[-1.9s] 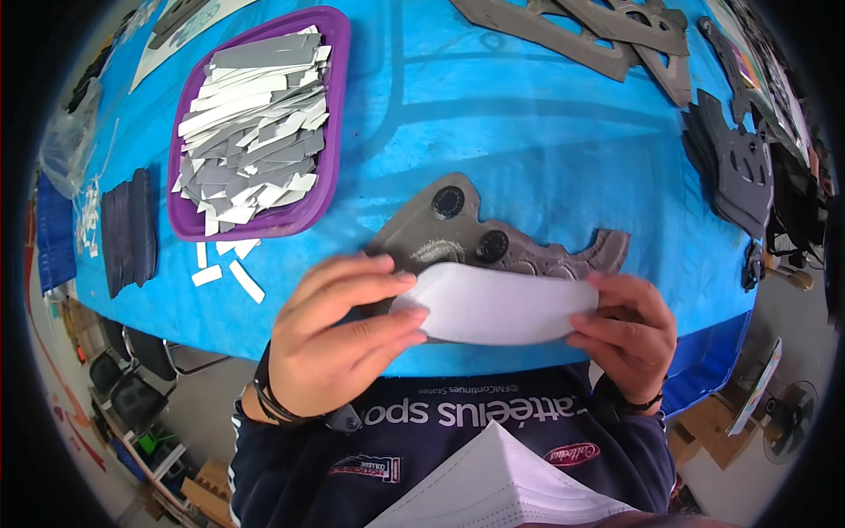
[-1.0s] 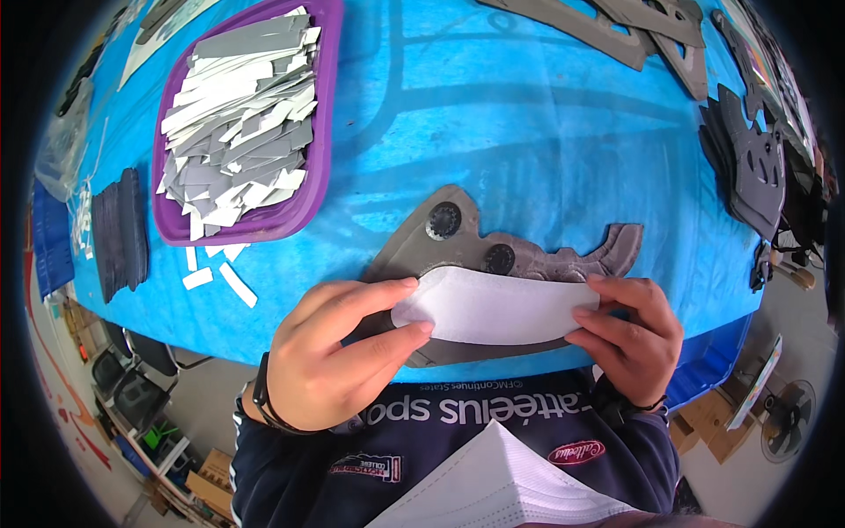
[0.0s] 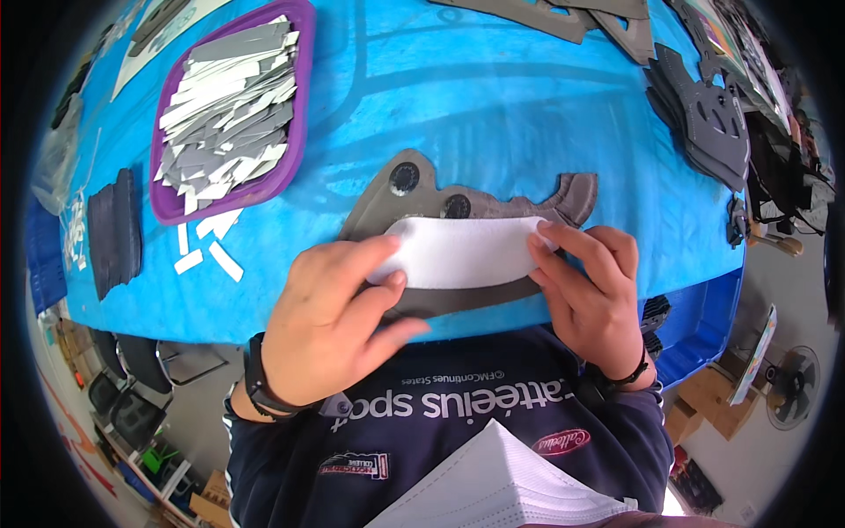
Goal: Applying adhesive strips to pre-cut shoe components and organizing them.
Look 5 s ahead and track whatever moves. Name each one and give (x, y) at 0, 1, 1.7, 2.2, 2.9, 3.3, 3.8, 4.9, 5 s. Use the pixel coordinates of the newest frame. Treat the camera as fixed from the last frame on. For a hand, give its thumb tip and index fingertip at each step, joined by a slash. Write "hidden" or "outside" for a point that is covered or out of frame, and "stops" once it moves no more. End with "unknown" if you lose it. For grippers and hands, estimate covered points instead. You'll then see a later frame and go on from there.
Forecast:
dark gray shoe panel with cutouts: (459, 214) (456, 313) (515, 195) (743, 97) (724, 112) stops
white-backed curved fabric lining: (462, 252) (460, 320) hidden hidden hidden hidden hidden hidden hidden
dark gray shoe panel with cutouts: (522, 12) (522, 12) (522, 12) (522, 12) (512, 56) (482, 142) (659, 105) (627, 123) (629, 131)
short gray-white strip: hidden hidden hidden hidden hidden hidden hidden (399, 222) (433, 252)
left hand: (401, 323)/(391, 286) (378, 343)/(417, 339) (456, 298)/(458, 239) (642, 83)/outside (475, 93)/(470, 47) (421, 282)/(448, 236) (310, 156)/(299, 100) (331, 241)/(346, 222) (381, 286)/(403, 263)
right hand: (534, 285)/(537, 242) (496, 316)/(471, 288) (619, 286)/(630, 223) (785, 182)/(790, 163) (686, 227)/(727, 198) (509, 309)/(500, 244) (663, 220)/(676, 194) (672, 217)/(686, 178) (673, 225)/(689, 184)

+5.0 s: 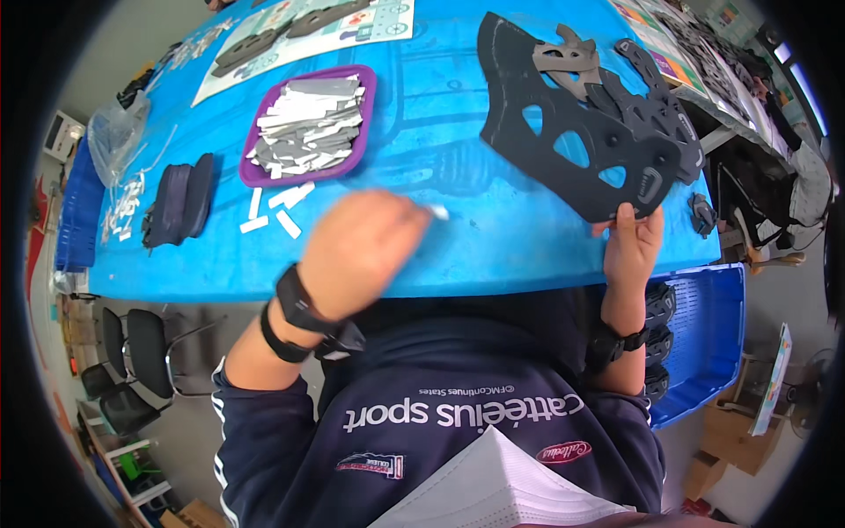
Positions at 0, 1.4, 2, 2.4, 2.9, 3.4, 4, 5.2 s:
dark gray shoe panel with cutouts: (573, 145) (488, 240) (485, 243) (443, 248) (494, 152) (529, 122) (530, 121) (536, 119)
short gray-white strip: (437, 213) hidden (441, 264) (447, 208) (453, 142) (481, 104) (482, 101) (500, 87)
left hand: (402, 234)/(418, 218) (413, 273)/(392, 269) (407, 270)/(392, 265) (404, 268)/(375, 222) (330, 126)/(333, 74) (332, 98)/(334, 84) (320, 102)/(321, 94) (397, 237)/(417, 217)
right hand: (621, 205)/(628, 174) (556, 247)/(583, 233) (550, 257)/(575, 248) (546, 283)/(539, 272) (572, 206)/(582, 174) (586, 196)/(596, 169) (589, 197)/(597, 168) (606, 194)/(616, 167)

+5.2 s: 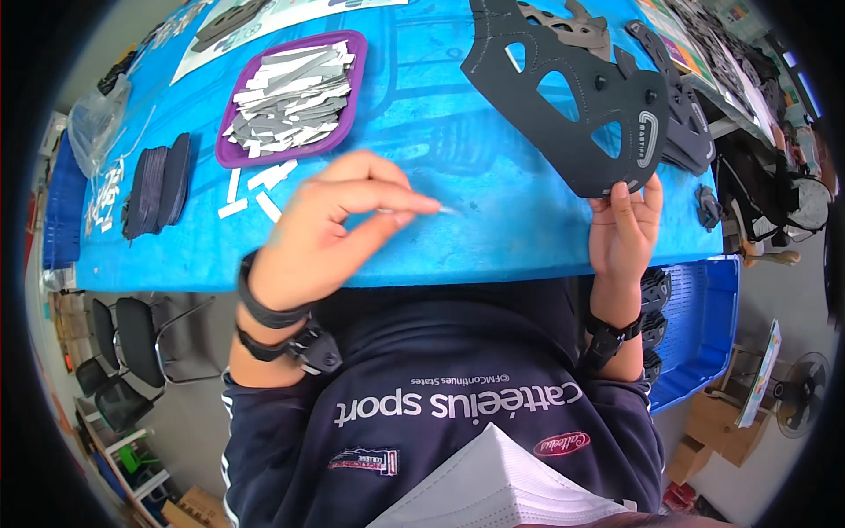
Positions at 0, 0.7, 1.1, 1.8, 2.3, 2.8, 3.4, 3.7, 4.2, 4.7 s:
dark gray shoe panel with cutouts: (561, 99) (553, 149) (436, 213) (422, 220) (419, 219) (422, 219) (421, 218) (455, 217) (636, 153) (456, 198)
short gray-white strip: (514, 59) (490, 121) (380, 227) (368, 259) (365, 249) (378, 244) (363, 238) (397, 234) hidden hidden
long gray-white strip: (429, 209) (437, 231) (437, 231) (437, 231) (437, 231) (437, 231) (430, 237) (464, 230) (653, 185) (455, 211)
left hand: (396, 224)/(419, 202) (438, 260)/(432, 152) (368, 248)/(365, 223) (356, 246)/(347, 233) (350, 238)/(350, 226) (361, 236)/(357, 224) (378, 245)/(363, 212) (405, 249)/(390, 215) (190, 197)/(191, 189) (184, 192)/(177, 190)
right hand: (621, 184)/(632, 156) (630, 213)/(642, 179) (540, 219)/(562, 239) (526, 254)/(547, 254) (525, 257)/(546, 256) (529, 261)/(553, 258) (535, 259)/(549, 250) (488, 244)/(480, 211) (639, 200)/(657, 178) (489, 257)/(490, 211)

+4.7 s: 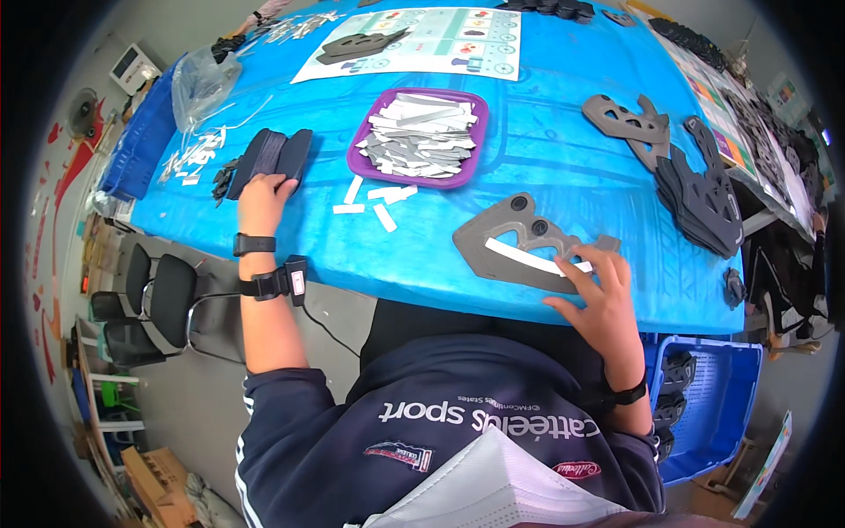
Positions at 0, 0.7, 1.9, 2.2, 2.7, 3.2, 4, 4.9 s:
dark gray shoe panel with cutouts: (535, 248) (538, 241) (538, 241) (538, 241) (538, 241) (538, 241) (538, 241) (656, 242)
long gray-white strip: (531, 260) (526, 249) hidden hidden hidden hidden hidden (647, 262)
white-backed curved fabric lining: (268, 158) (487, 261) (533, 276) (533, 272) (531, 274) (530, 268) (531, 253) hidden
left hand: (287, 181)/(279, 177) (519, 283)/(521, 253) (483, 288)/(495, 259) (485, 284)/(496, 258) (482, 281)/(488, 263) (479, 276)/(492, 258) (483, 291)/(514, 237) (548, 268)/(468, 158)
right hand: (550, 302)/(559, 263) (553, 279)/(568, 248) (580, 312)/(577, 285) (580, 307)/(578, 281) (577, 306)/(582, 282) (577, 302)/(578, 278) (555, 301)/(563, 251) (667, 265)/(665, 225)

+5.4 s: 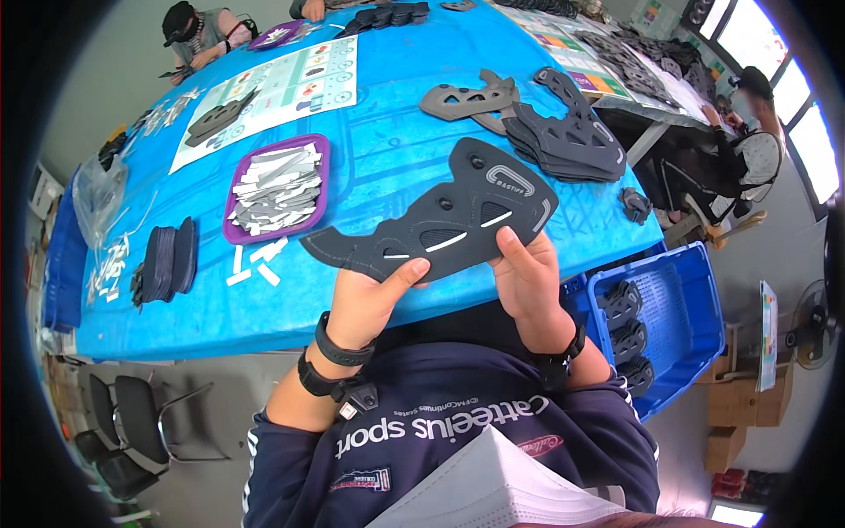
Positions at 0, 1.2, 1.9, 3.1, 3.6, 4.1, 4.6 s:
dark gray shoe panel with cutouts: (446, 227) (578, 129) stops
dark gray shoe panel with cutouts: (465, 100) (467, 99) (473, 115) (478, 191) (489, 187) (490, 188) (503, 185)
long gray-white strip: hidden hidden hidden (344, 198) (391, 234) stops
short gray-white strip: hidden hidden hidden hidden hidden (270, 210) (400, 279)
left hand: (421, 260)/(418, 240) (362, 269)/(357, 243) (266, 214)/(263, 198) (326, 211)/(328, 206) (279, 201)/(275, 189) (277, 210)/(276, 203) (369, 297)/(382, 281)
right hand: (505, 229)/(496, 204) (443, 111)/(442, 100) (555, 134)/(552, 123) (536, 222)/(537, 205) (545, 223)/(548, 207) (545, 225)/(548, 209) (560, 225)/(563, 201)

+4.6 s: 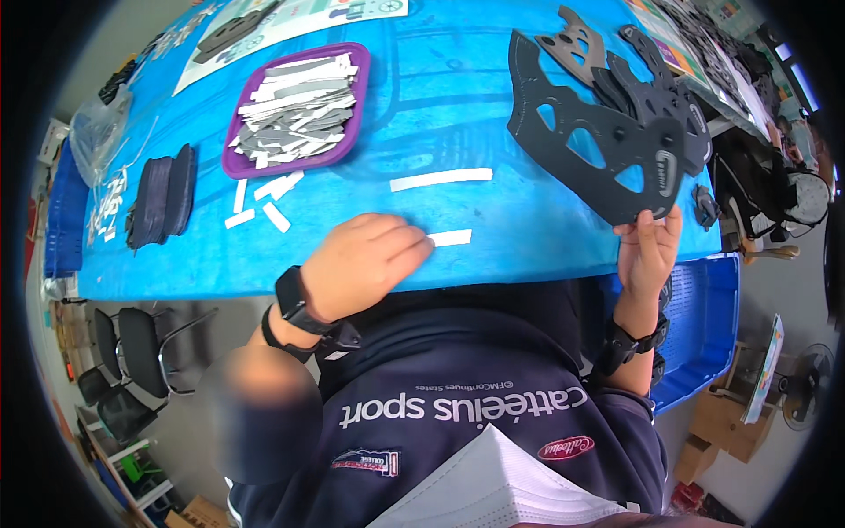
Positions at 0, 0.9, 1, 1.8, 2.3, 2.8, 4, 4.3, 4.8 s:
dark gray shoe panel with cutouts: (588, 148) (507, 225) (505, 225) (499, 223) (498, 224) (504, 222) (604, 99) (587, 104) (585, 106)
long gray-white strip: (441, 177) (441, 177) (441, 177) (441, 177) (441, 177) (441, 177) (441, 177) (466, 179) (460, 226)
short gray-white strip: (448, 239) (463, 255) (463, 255) (463, 255) (463, 255) (452, 248) (578, 63) (548, 73) (544, 71)
left hand: (405, 257)/(426, 240) (427, 263)/(413, 240) (428, 263)/(421, 237) (416, 260)/(401, 213) (412, 261)/(402, 223) (424, 251)/(388, 188) (448, 155)/(459, 103) (457, 187)/(461, 169) (429, 236)/(424, 225)
right hand: (640, 213)/(648, 186) (561, 232)/(576, 196) (557, 238)/(576, 198) (552, 242)/(580, 219) (551, 239)/(575, 216) (573, 248)/(598, 237) (636, 174)/(645, 160) stops

